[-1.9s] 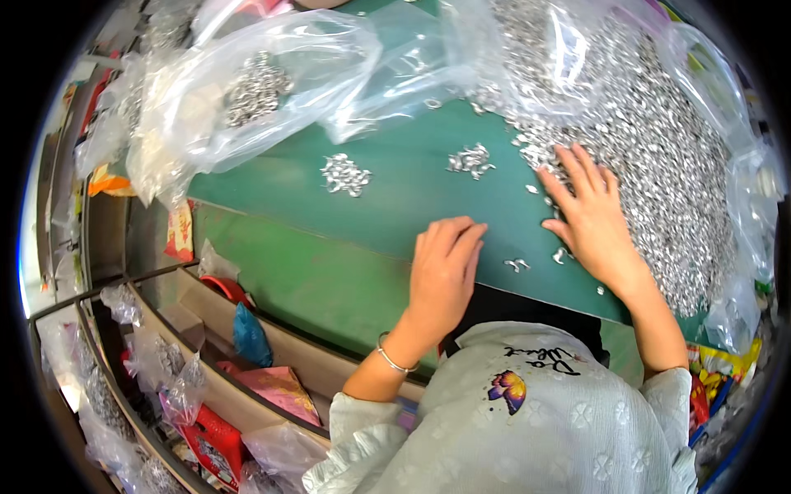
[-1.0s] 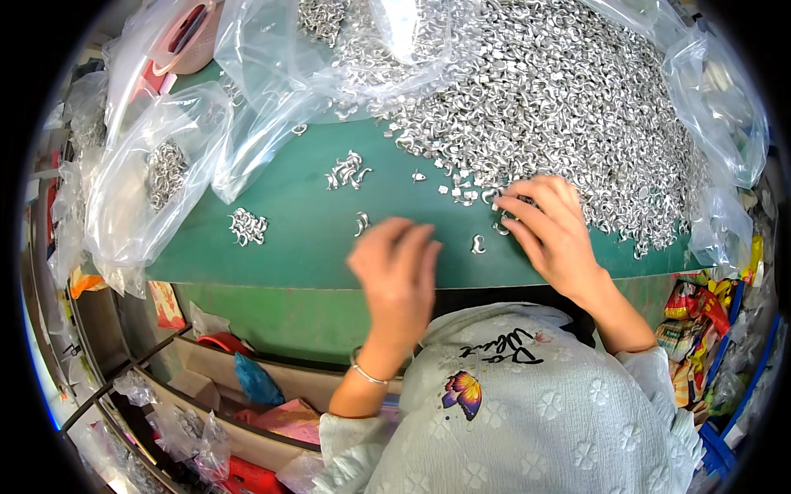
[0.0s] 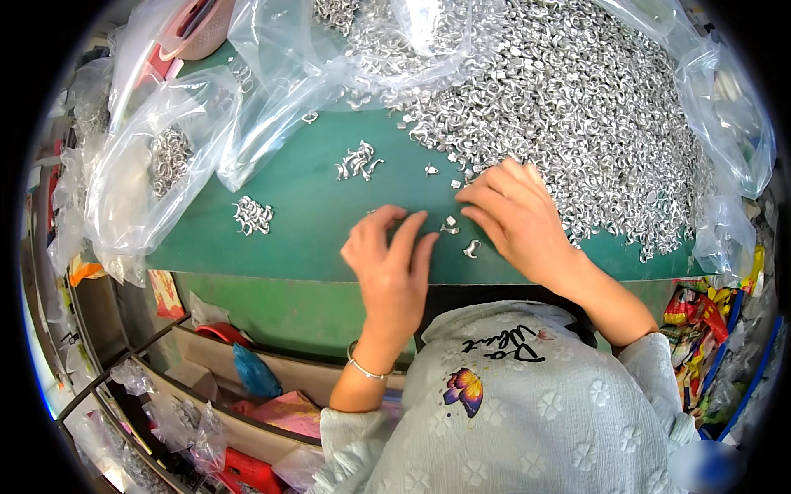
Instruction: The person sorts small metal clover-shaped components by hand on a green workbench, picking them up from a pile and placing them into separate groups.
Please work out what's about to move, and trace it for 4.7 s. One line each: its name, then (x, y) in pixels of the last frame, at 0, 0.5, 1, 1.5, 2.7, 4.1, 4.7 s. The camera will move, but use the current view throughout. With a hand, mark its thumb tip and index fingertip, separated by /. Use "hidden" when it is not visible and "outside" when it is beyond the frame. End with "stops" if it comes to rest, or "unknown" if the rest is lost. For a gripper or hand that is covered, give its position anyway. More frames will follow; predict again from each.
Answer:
left hand: (425, 238)/(419, 215) (409, 230)/(405, 222) (390, 228)/(379, 209) (423, 233)/(413, 212) (402, 239)/(403, 225) (389, 223)/(378, 196) (422, 251)/(416, 231)
right hand: (466, 217)/(461, 199) (459, 229)/(450, 212) (481, 197)/(483, 190) (470, 170)/(465, 150) (479, 184)/(475, 173) (483, 183)/(475, 174) (495, 199)/(486, 186)

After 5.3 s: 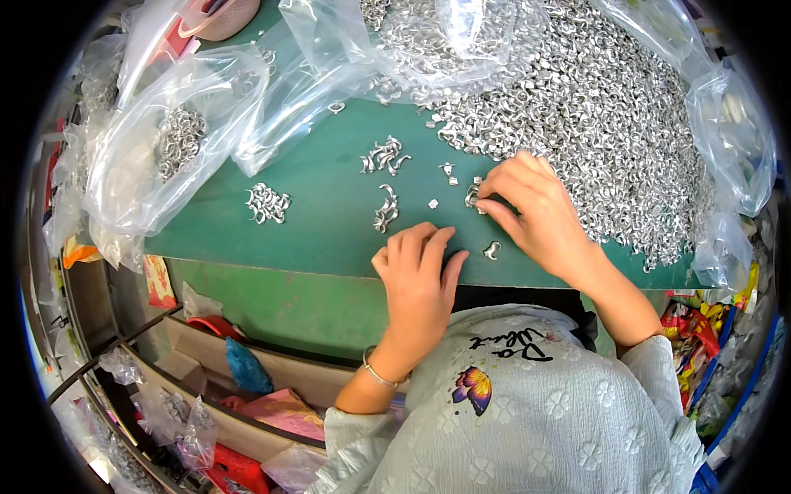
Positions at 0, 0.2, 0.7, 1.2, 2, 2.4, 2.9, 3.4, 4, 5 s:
left hand: (451, 252)/(447, 228) (426, 233)/(425, 215) (445, 232)/(446, 222) (403, 218)/(390, 199) (426, 234)/(422, 214) (455, 228)/(461, 211) (445, 223)/(447, 204) (468, 202)/(470, 183) (419, 204)/(420, 190) (384, 244)/(377, 225)
right hand: (484, 209)/(484, 200) (497, 213)/(501, 207) (505, 206)/(507, 197) (475, 221)/(465, 199) (495, 217)/(480, 187) (486, 204)/(480, 183) (532, 166)/(529, 154) (506, 186)/(505, 174) (449, 206)/(453, 201) (414, 248)/(399, 233)

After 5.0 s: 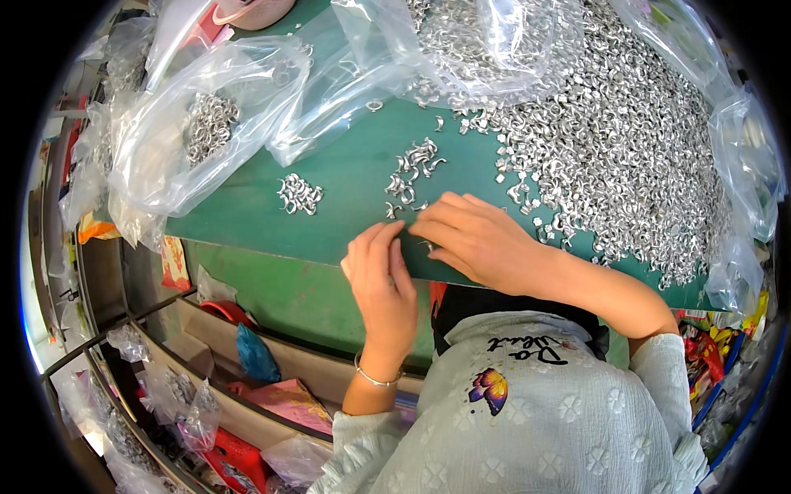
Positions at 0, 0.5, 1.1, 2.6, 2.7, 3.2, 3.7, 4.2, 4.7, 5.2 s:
curved silver clover component: (515, 258) (515, 258) (515, 258) (501, 253) (502, 245) (509, 249) (482, 230) hidden hidden hidden
left hand: (410, 246)/(405, 226) (349, 224)/(341, 214) (396, 215)/(389, 200) (488, 264)/(493, 246) (490, 258)/(495, 240) (493, 253)/(503, 240) (466, 239)/(470, 225) (470, 239)/(475, 216) (494, 205)/(505, 181) (482, 209)/(486, 200)
right hand: (440, 252)/(427, 236) (456, 135)/(444, 122) (440, 192)/(441, 184) (538, 241)/(544, 207) (522, 249)/(523, 213) (531, 218)/(527, 189) (501, 221)/(496, 171) (563, 224)/(563, 210) (538, 225)/(536, 198) (534, 212)/(537, 204)

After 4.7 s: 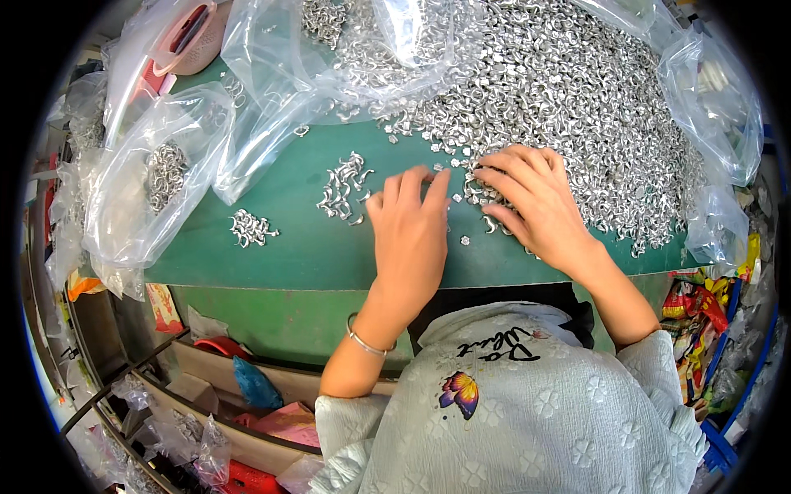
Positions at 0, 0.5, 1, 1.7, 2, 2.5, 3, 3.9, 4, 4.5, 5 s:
curved silver clover component: hidden hidden hidden (400, 232) (410, 233) (356, 221) (271, 227) hidden hidden hidden hidden
curved silver clover component: hidden hidden hidden hidden hidden hidden (413, 233) (410, 234) (412, 232) (434, 242) (436, 244)
left hand: (438, 203)/(444, 177) (424, 209)/(426, 200) (422, 250)/(424, 239) (382, 233)/(377, 213) (403, 237)/(404, 220) (357, 233)/(346, 217) (281, 234)/(268, 228) (405, 248)/(399, 230) (416, 245)/(407, 221) (440, 250)/(432, 220) (443, 251)/(435, 224)
right hand: (488, 215)/(480, 188) (482, 203)/(483, 194) (484, 213)/(477, 202) (472, 207)/(464, 192) (408, 189)/(406, 177) (369, 225)/(369, 219) (366, 205)/(368, 196) (473, 197)/(472, 190) (473, 206)/(469, 199) (472, 211)/(467, 201) (463, 212)/(460, 199)

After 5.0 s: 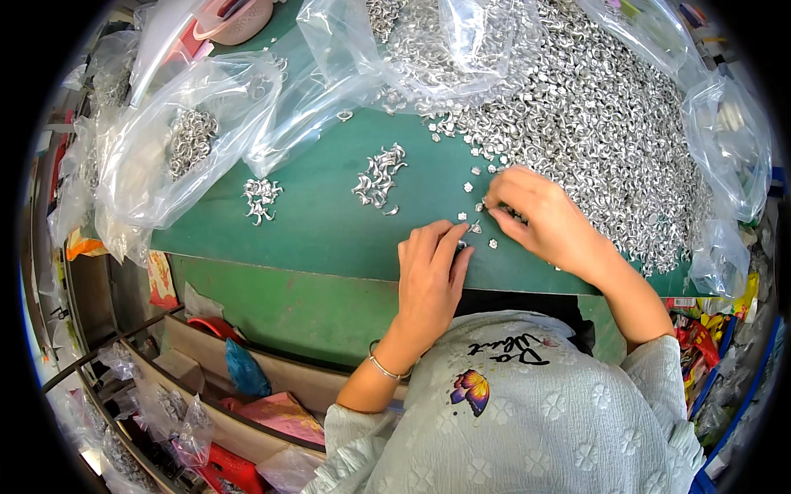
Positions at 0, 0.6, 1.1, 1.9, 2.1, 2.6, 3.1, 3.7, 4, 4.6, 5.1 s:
large heap of silver components: (596, 126) (596, 126) (596, 126) (619, 136) (584, 125) (601, 124) (611, 130) (614, 125) (605, 120) (601, 117) (594, 113)
left hand: (467, 252)/(465, 224) (394, 216)/(399, 200) (455, 249)/(456, 229) (491, 240)/(490, 182) (532, 232)/(505, 155) (565, 195)/(553, 147) (557, 203)/(522, 144) (541, 190)/(516, 137) (541, 214)/(531, 157) (567, 192)/(548, 144) (572, 170)/(526, 129)
right hand: (492, 216)/(492, 204) (496, 236)/(493, 225) (515, 228)/(508, 208) (540, 269)/(545, 216) (537, 248)/(547, 189) (571, 212)/(579, 179) (568, 218)/(594, 175) (555, 225)/(584, 163) (540, 220)/(557, 158) (566, 202)/(582, 164) (565, 201)/(589, 164)

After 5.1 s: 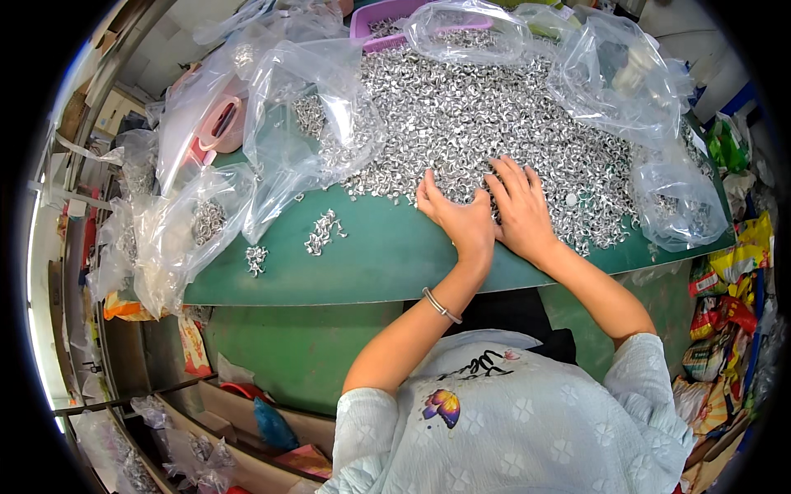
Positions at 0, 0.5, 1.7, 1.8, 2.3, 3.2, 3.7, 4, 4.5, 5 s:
large heap of silver components: (480, 133) (478, 128) (485, 139) (485, 139) (479, 129) (479, 132) (479, 132) (479, 132) (483, 151) (474, 147)
left hand: (475, 189)/(426, 171) (488, 167)/(442, 148) (427, 173)/(417, 139) (431, 181)/(422, 141) (417, 209)/(426, 179) (417, 200)/(415, 180) (409, 220)/(406, 184) (405, 246)/(404, 219) (433, 263)/(431, 234) (383, 231)/(383, 216)
right hand: (484, 217)/(488, 178) (491, 199)/(492, 167) (462, 234)/(456, 217) (474, 219)/(468, 206) (430, 174)/(433, 144) (423, 194)/(421, 156) (414, 210)/(411, 179) (423, 246)/(405, 215) (462, 261)/(450, 237) (465, 198)/(465, 181)

